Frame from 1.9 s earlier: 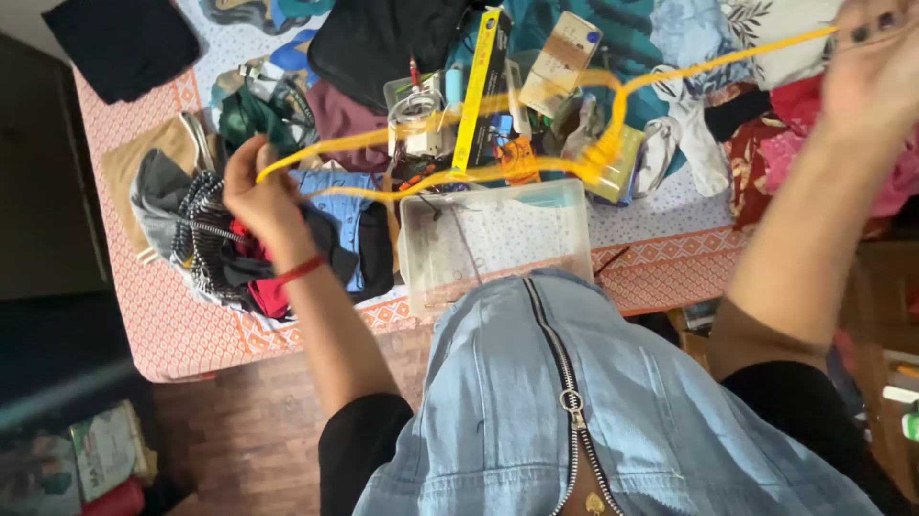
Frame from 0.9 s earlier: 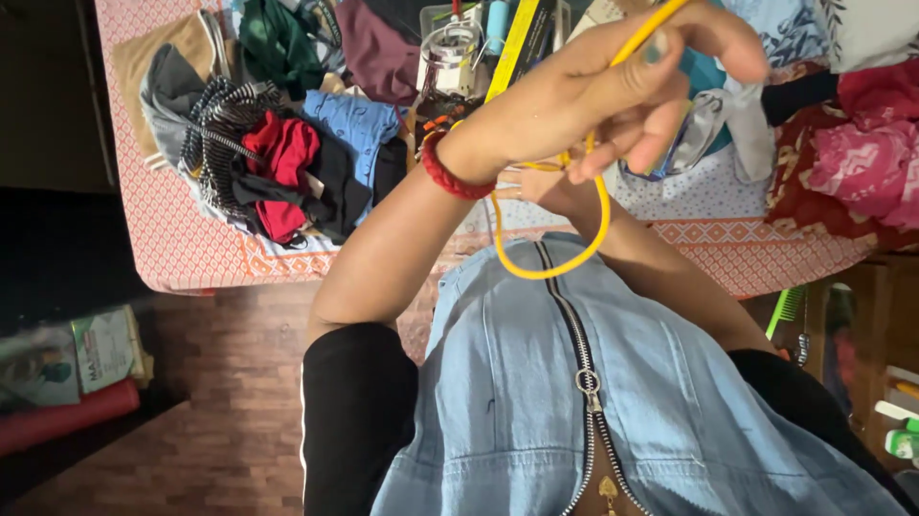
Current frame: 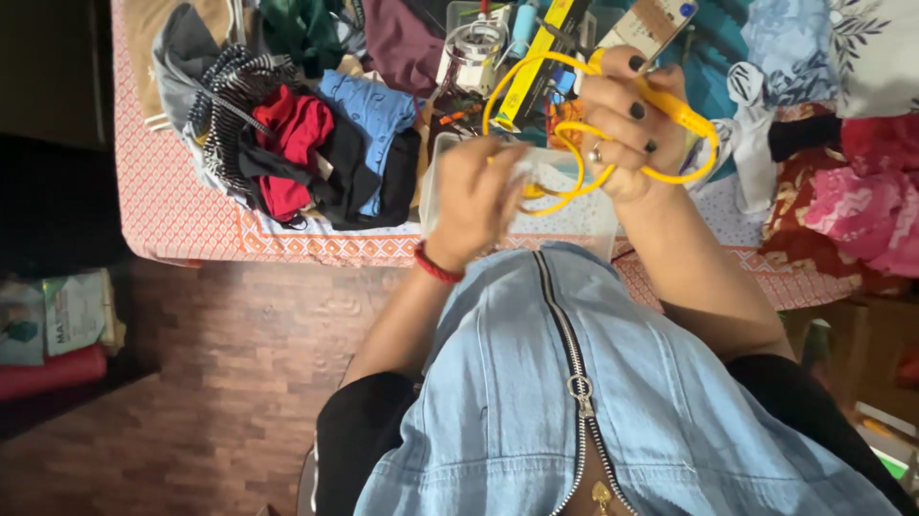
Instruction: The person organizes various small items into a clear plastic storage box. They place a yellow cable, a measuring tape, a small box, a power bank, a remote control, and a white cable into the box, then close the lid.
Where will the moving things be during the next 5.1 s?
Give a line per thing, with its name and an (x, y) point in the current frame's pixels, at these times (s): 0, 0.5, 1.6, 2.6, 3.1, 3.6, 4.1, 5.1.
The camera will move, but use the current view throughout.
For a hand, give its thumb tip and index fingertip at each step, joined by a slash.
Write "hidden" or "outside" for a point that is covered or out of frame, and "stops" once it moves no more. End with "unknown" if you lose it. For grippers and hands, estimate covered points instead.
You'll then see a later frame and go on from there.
yellow soldering iron with cord: (625, 122) (671, 124) (716, 117) (596, 150) (666, 104) (595, 161) (581, 227) (625, 237)
left hand: (518, 174)/(516, 147) (544, 195)/(547, 206) (286, 127)/(268, 127) (603, 95)/(585, 77) (551, 246)/(549, 242) (483, 105)/(488, 101) (555, 132)/(551, 118) (579, 141)/(578, 131)
right hand: (661, 66)/(648, 83) (734, 61)/(715, 64) (774, 66)/(782, 47) (568, 177)/(568, 152) (650, 100)/(653, 87) (638, 174)/(629, 166) (605, 223)/(591, 214) (662, 230)/(632, 213)

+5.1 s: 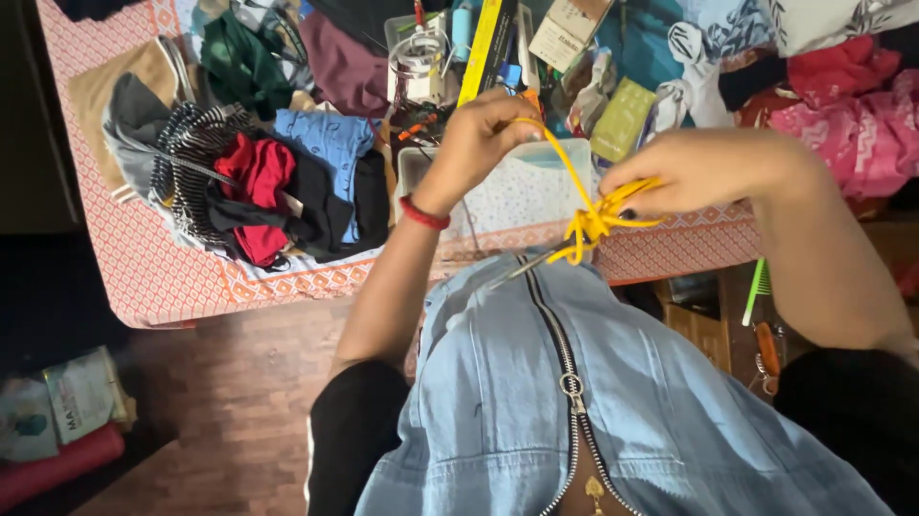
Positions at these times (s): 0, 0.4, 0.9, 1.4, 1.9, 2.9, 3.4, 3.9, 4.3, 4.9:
yellow soldering iron with cord: (599, 219) (611, 134) (571, 122) (465, 149) (390, 264) (182, 273) (195, 138) (141, 115) (144, 133) (174, 119)
dark cabinet drawer: hidden hidden hidden hidden hidden outside outside outside outside (95, 86)
left hand: (538, 131)/(536, 120) (533, 172)/(532, 165) (552, 226)/(552, 216) (478, 233)/(461, 235) (405, 289)/(403, 290) (216, 318)/(165, 313) (87, 196)/(71, 194) (11, 203)/(13, 199) (29, 222)/(37, 216) (264, 182)/(262, 174)
right hand: (634, 207)/(603, 194) (633, 141)/(635, 121) (602, 138)/(605, 116) (490, 185)/(477, 184) (424, 252)/(394, 238) (199, 312)/(177, 306) (185, 166)/(183, 164) (136, 151)/(133, 146) (140, 166)/(137, 158) (153, 134)/(158, 135)

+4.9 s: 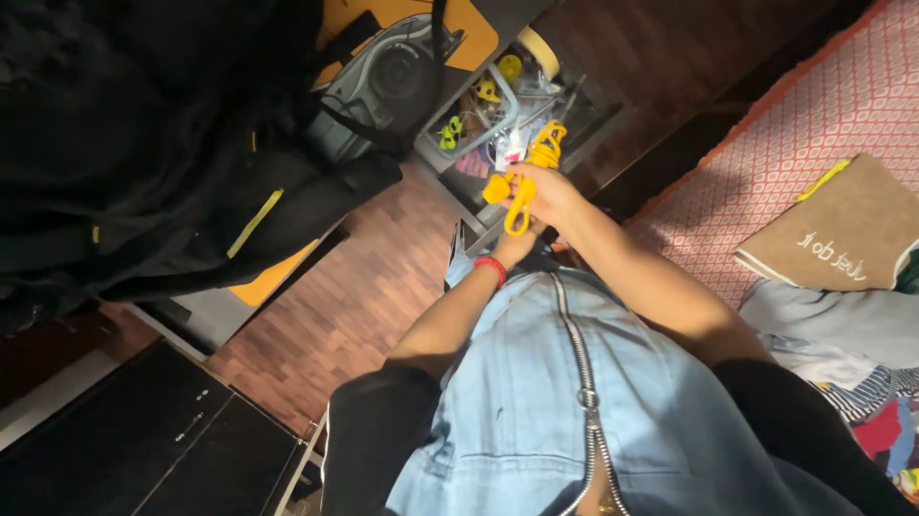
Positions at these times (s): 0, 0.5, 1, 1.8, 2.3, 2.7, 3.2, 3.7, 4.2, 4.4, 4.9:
dark cabinet drawer: (517, 129) (540, 162) (515, 211) hidden hidden hidden hidden hidden hidden hidden hidden
long yellow and black box: (910, 260) (910, 260) (910, 260) (910, 260) (910, 260) (910, 260) outside outside outside outside (899, 477)
left hand: (548, 221)/(543, 211) (552, 229)/(549, 229) (483, 226)/(479, 218) (608, 400)/(605, 400) (716, 413)/(709, 413) (798, 358)/(786, 342) (862, 338)/(847, 302) outside (784, 442)/(806, 428) (773, 441)/(796, 427) (738, 416)/(751, 414)
right hand: (513, 165)/(513, 165) (561, 207)/(555, 195) (642, 361)/(645, 352) (702, 465)/(703, 452) outside/(780, 505) (883, 508)/(870, 490) outside outside outside (902, 494)/(897, 488) (872, 478)/(873, 464)

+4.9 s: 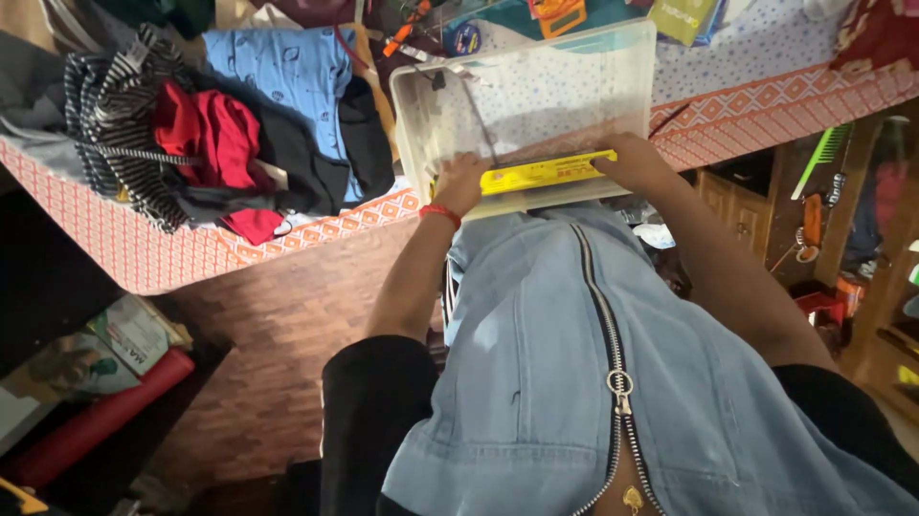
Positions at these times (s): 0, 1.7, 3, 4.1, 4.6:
long yellow and black box: (538, 173) (548, 191) stops
plastic bag of small colorful items: hidden hidden outside (571, 78) (488, 153)
right hand: (596, 163)/(599, 144) (677, 61)/(669, 52) (665, 1)/outside (575, 110)/(580, 69) (521, 204)/(507, 184)

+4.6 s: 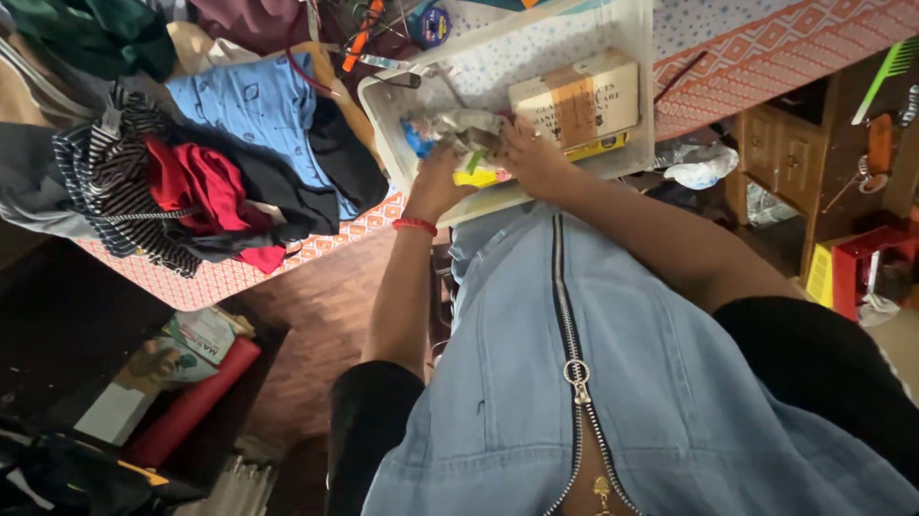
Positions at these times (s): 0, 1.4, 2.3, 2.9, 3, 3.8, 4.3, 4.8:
plastic bag of small colorful items: (459, 136) (452, 161) stops
green and purple box: hidden outside (535, 52) (514, 52) (514, 50) (514, 185) stops
left hand: (471, 188)/(457, 149) (600, 99)/(574, 12) (527, 90)/(524, 39) outside unknown
right hand: (516, 172)/(497, 153) (646, 69)/outside (548, 92)/(552, 49) (535, 86)/(535, 54) (538, 76)/(537, 46) outside outside outside

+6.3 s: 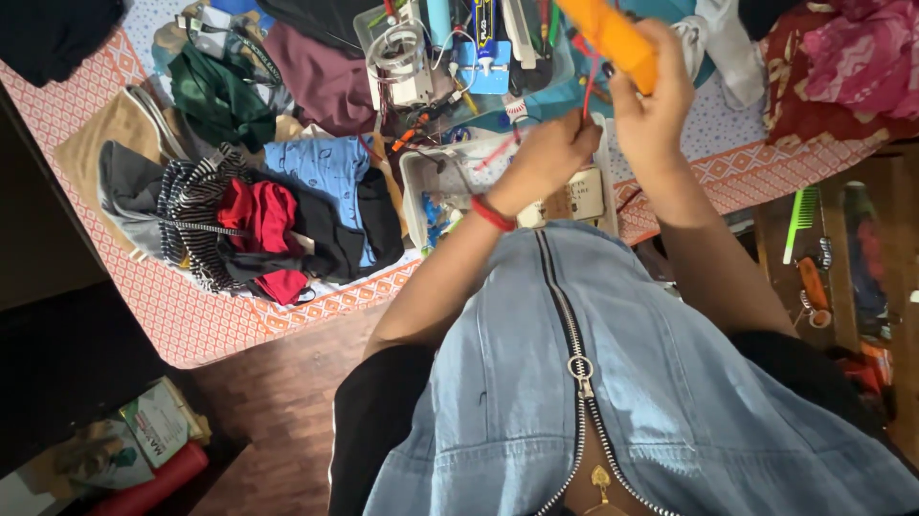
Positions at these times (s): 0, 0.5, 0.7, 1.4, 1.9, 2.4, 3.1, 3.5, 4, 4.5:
orange multimeter with leads: (610, 36) (548, 116) (573, 105) (557, 169) (599, 154) (577, 109) (538, 110) (524, 124) (523, 124) (532, 124)
left hand: (593, 125)/(579, 123) (567, 68)/(564, 47) (555, 59)/(553, 39) (539, 81)/(547, 64) (569, 155)/(574, 143) (582, 164)/(590, 150) (525, 109)/(521, 94) (515, 141)/(525, 112) (496, 159)/(499, 128) (516, 157)/(507, 130)
right hand: (617, 66)/(645, 27) (579, 116)/(593, 55) (603, 119)/(626, 47) (585, 141)/(582, 111) (610, 132)/(606, 109) (607, 114)/(616, 87) (554, 164)/(538, 142) (546, 179)/(547, 150) (531, 169)/(536, 132) (529, 164)/(541, 135)

